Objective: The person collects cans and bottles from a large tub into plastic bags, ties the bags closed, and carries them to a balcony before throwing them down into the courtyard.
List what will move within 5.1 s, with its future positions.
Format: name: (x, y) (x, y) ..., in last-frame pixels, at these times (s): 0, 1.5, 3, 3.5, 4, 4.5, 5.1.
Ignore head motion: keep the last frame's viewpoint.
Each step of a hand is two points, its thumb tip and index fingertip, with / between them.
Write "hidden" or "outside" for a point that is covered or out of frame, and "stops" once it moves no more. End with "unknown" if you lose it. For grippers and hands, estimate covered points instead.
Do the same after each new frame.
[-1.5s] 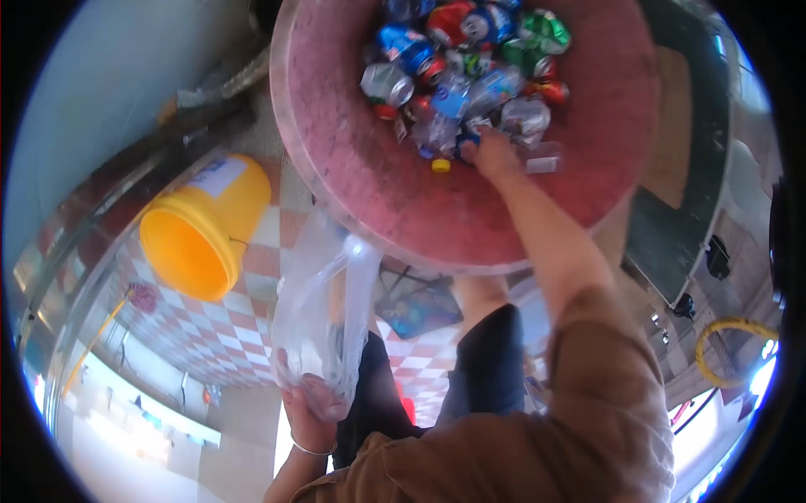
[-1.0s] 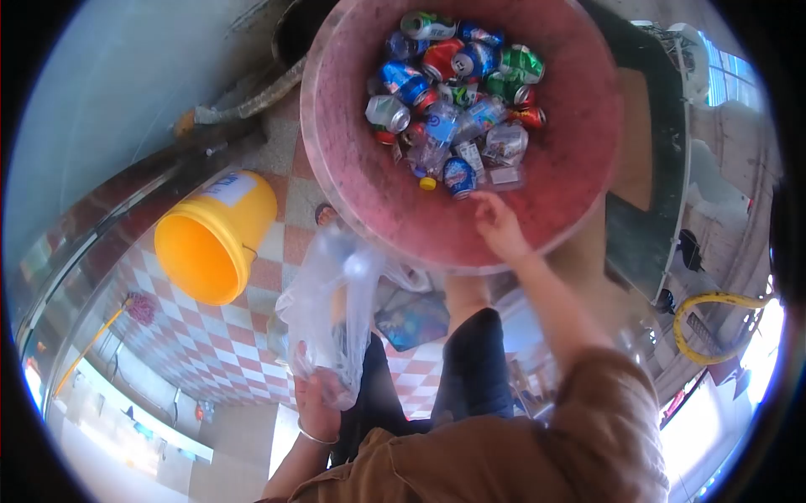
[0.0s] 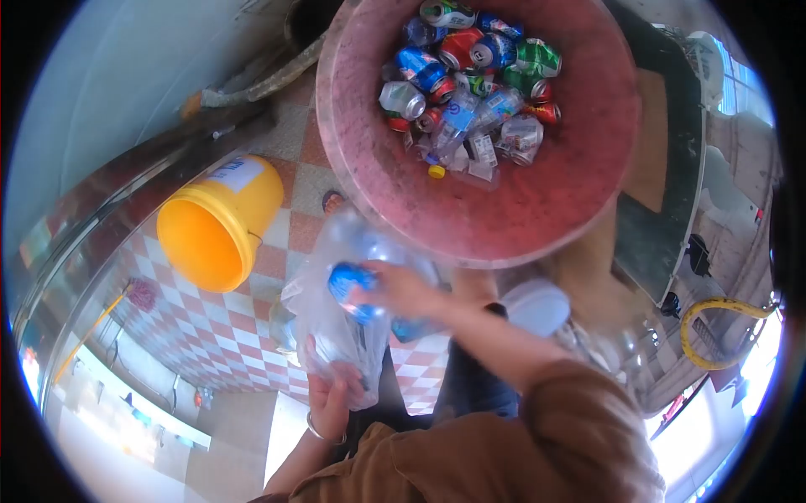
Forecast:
clear plastic bag: (343, 314) (328, 272) (336, 281) (342, 311) (349, 295) (348, 298) (339, 305)
blue soda can: (355, 289) (332, 209) hidden hidden hidden hidden hidden
blue soda can: (421, 68) (412, 66) (337, 216) (359, 229) hidden hidden hidden
red drink can: (398, 123) (398, 123) (432, 146) (315, 307) (352, 250) (361, 254) hidden
crushed green soda can: (536, 58) (536, 58) (536, 58) (536, 58) (536, 58) (524, 133) (355, 235)
left hand: (342, 377)/(312, 340) (306, 346)/(290, 321) (318, 349)/(302, 324) (324, 383)/(299, 353) (321, 369)/(314, 344) (317, 367)/(315, 353) (328, 383)/(332, 367)
right hand: (362, 300)/(365, 267) (414, 90)/(431, 55) (437, 152)/(439, 132) (345, 315)/(333, 300) (532, 90)/(530, 71) (530, 130)/(540, 117) (336, 294)/(339, 278)

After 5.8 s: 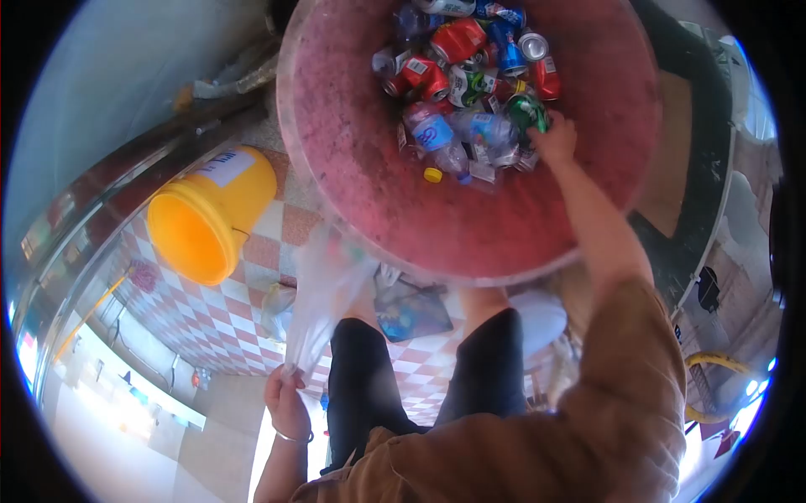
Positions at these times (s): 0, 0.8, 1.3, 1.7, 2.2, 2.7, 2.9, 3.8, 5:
clear plastic bag: (325, 296) (330, 299) (338, 306) (336, 314) (345, 301) (338, 317) (327, 322) (323, 299) (334, 293)
red and gold can: (553, 115) (553, 115) (522, 169) (352, 301) hidden hidden hidden hidden hidden
silver can: (525, 157) (525, 157) (525, 157) (525, 157) (527, 147) (480, 193) (338, 302) (325, 248) hidden
crushed silver can: (494, 151) (494, 151) (494, 151) (494, 151) (494, 151) (494, 151) (494, 151) (440, 132) hidden
clear bottle with blue label: (437, 141) (426, 136) (386, 115) stops
clear bottle with blue and purple label: (486, 127) (486, 127) (486, 127) (486, 127) (486, 127) (486, 127) (486, 127) hidden (427, 168)
left hand: (292, 375)/(296, 365) (291, 377)/(283, 348) (315, 376)/(314, 354) (323, 392)/(304, 356) (322, 378)/(316, 349) (310, 386)/(302, 355) (311, 394)/(301, 360) (297, 372)/(284, 345) (304, 364)/(298, 337)
right hand: (534, 131)/(551, 114) (490, 148)/(487, 138) (533, 190)/(527, 169) (338, 323)/(347, 297) (518, 140)/(529, 148) (483, 188)/(483, 174) (345, 308)/(353, 283) (444, 152)/(455, 125) (472, 169)/(472, 139)

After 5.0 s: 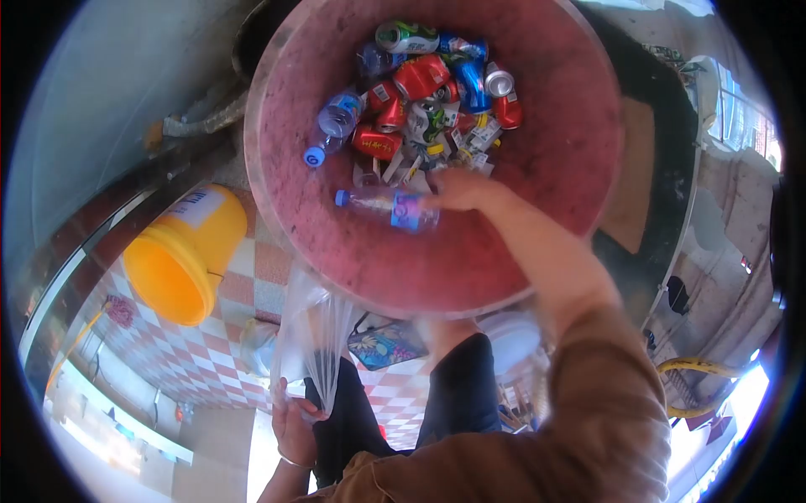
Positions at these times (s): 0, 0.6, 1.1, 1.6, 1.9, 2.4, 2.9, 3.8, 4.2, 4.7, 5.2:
clear plastic bag: (312, 337) (313, 337) (294, 347) (299, 330) (306, 323) (294, 325) (292, 321) (289, 319) (288, 317) (281, 322) (276, 306)
blue Pepsi can: (471, 83) (482, 137) (298, 342) (306, 297) hidden hidden hidden hidden hidden hidden hidden
dented blue Pepsi can: (463, 48) (463, 48) (463, 48) (463, 48) (452, 51) (318, 317) (290, 280) hidden hidden hidden hidden
green and white can: (407, 38) (407, 38) (407, 38) (407, 38) (407, 38) (407, 38) (407, 38) (417, 62) (382, 163) (271, 298) hidden
red cola can: (385, 103) (385, 103) (385, 103) (385, 103) (385, 103) (385, 103) (385, 103) (385, 103) (385, 103) (385, 103) (387, 133)
clear bottle with blue and purple label: (393, 207) (419, 158) stops
left hand: (291, 405)/(283, 380) (294, 404)/(285, 381) (281, 413)/(268, 386) (279, 401)/(269, 378) (297, 390)/(287, 369) (277, 395)/(269, 368) (277, 393)/(267, 367) (272, 387)/(259, 362) (271, 385)/(262, 360) (260, 388)/(251, 364) (261, 386)/(248, 360)
right hand: (436, 208)/(435, 177) (476, 133)/(497, 115) (318, 353)/(298, 320) (472, 130)/(480, 113) (464, 42)/(467, 57) (333, 339)/(324, 289) (388, 115)/(405, 74) (403, 78)/(424, 73) (396, 163)/(402, 149) (301, 296)/(287, 275) (385, 134)/(395, 117)

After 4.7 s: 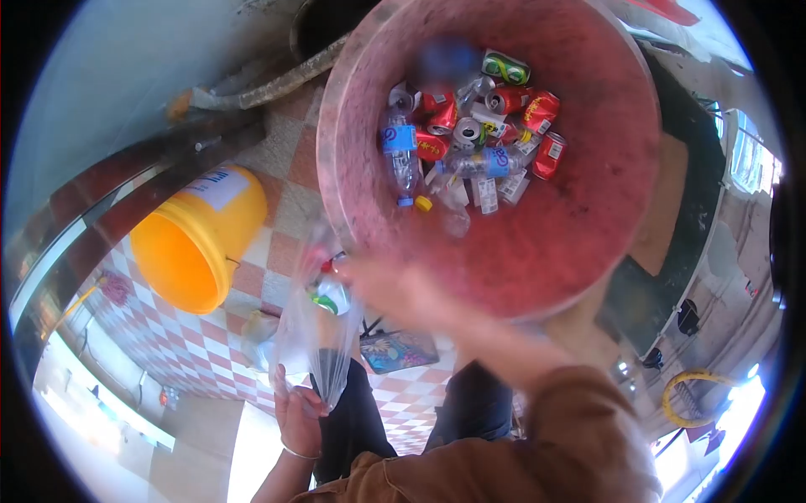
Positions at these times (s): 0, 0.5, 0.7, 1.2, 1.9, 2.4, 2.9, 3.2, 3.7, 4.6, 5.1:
clear plastic bag: (320, 321) (314, 303) (310, 314) (315, 303) (321, 318) (320, 303) (319, 321) (329, 310) (330, 316) (334, 321) (327, 332)
red cola can: (438, 109) (446, 135) (378, 280) (320, 259) (326, 260) (327, 253) hidden hidden hidden hidden hidden
green and silver can: (469, 132) hidden hidden hidden (349, 319) (322, 279) hidden hidden hidden hidden hidden
red and gold can: (431, 146) (431, 146) (431, 146) (431, 146) (431, 146) (429, 97) (342, 295) (330, 267) hidden hidden hidden
red and gold can: (540, 112) (540, 112) (540, 112) (540, 112) (540, 112) (540, 112) (540, 112) (545, 106) (477, 204) hidden hidden
red drink can: hidden hidden hidden hidden hidden hidden hidden hidden (546, 126) (510, 131) (355, 310)
left hand: (293, 393)/(280, 365) (291, 389)/(277, 360) (290, 390)/(278, 356) (290, 385)/(280, 353) (297, 387)/(283, 355) (297, 381)/(284, 354) (291, 382)/(272, 354) (305, 373)/(290, 348) (301, 382)/(291, 352) (311, 379)/(299, 354) (301, 391)/(284, 363)
right hand: (362, 294)/(347, 270) (452, 135)/(459, 119) (389, 299)/(395, 253) (466, 163)/(463, 139) (359, 346)/(354, 276) (414, 115)/(433, 102) (372, 306)/(362, 260) (519, 109)/(511, 83) (483, 205)/(482, 181) (517, 140)/(522, 120) (354, 325)/(347, 291)

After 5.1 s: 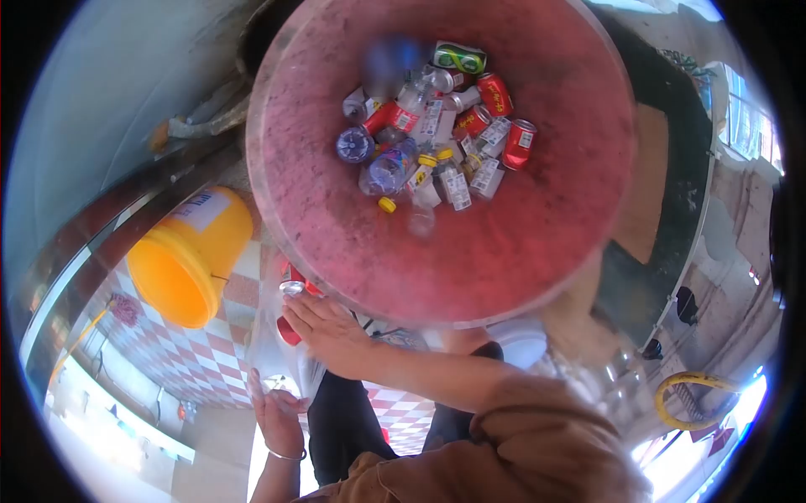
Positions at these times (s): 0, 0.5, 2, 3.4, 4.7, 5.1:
clear plastic bag: (290, 340) (311, 332) (294, 319) (282, 312) (281, 332) (278, 319)
red drink can: (292, 321) (315, 287) hidden hidden hidden hidden
red and gold can: (495, 94) (495, 94) (490, 116) (282, 281) hidden hidden
red drink can: (379, 117) (379, 117) (379, 117) (383, 114) (280, 286) hidden
left hand: (265, 394)/(254, 369) (294, 381)/(285, 358) (272, 379)/(266, 358) (254, 386)/(252, 366) (260, 407)/(250, 380) (246, 382)/(241, 362)
right hand: (310, 333)/(298, 302) (500, 138)/(526, 144) (493, 123)/(498, 117) (374, 113)/(366, 120) (446, 149)/(443, 127) (461, 83)/(475, 66)

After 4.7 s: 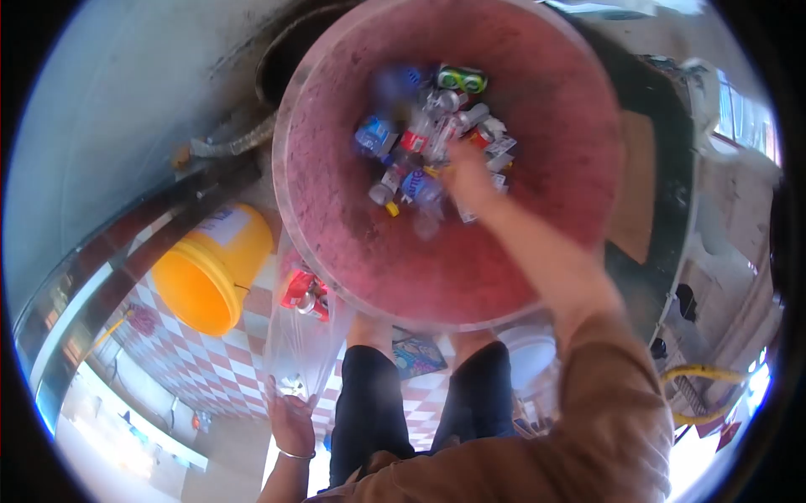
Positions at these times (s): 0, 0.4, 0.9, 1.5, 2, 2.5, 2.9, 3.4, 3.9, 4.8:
clear plastic bag: (302, 333) (299, 323) (290, 341) (298, 319) (307, 322) (303, 352) (307, 322) (307, 328) (301, 339) (315, 327)
green beer can: (461, 79) (461, 87) (302, 333) (311, 294) hidden hidden hidden hidden hidden hidden
red drink can: hidden hidden (442, 94) (457, 95) (394, 145) (302, 317) (306, 281) hidden hidden hidden
white and green can: (475, 114) (475, 114) (475, 114) (475, 114) (475, 114) (463, 124) (453, 132) (437, 145) (308, 292) hidden
red and gold can: (480, 137) (480, 137) (480, 137) (480, 137) (480, 137) (480, 137) (480, 137) (480, 137) (480, 137) (439, 164)
left hand: (282, 402)/(273, 378) (269, 379)/(264, 362) (274, 402)/(261, 380) (273, 378)/(270, 360) (285, 384)/(280, 366) (278, 414)/(270, 391) (283, 380)/(280, 363) (283, 382)/(276, 361) (279, 392)/(274, 373) (292, 380)/(289, 362)
right hand: (449, 167)/(446, 146) (463, 103)/(475, 86) (317, 341)/(314, 323) (460, 94)/(465, 99) (397, 179)/(411, 141) (306, 346)/(290, 331) (469, 132)/(468, 112) (438, 159)/(441, 141) (330, 314)/(305, 297) (440, 180)/(453, 156)

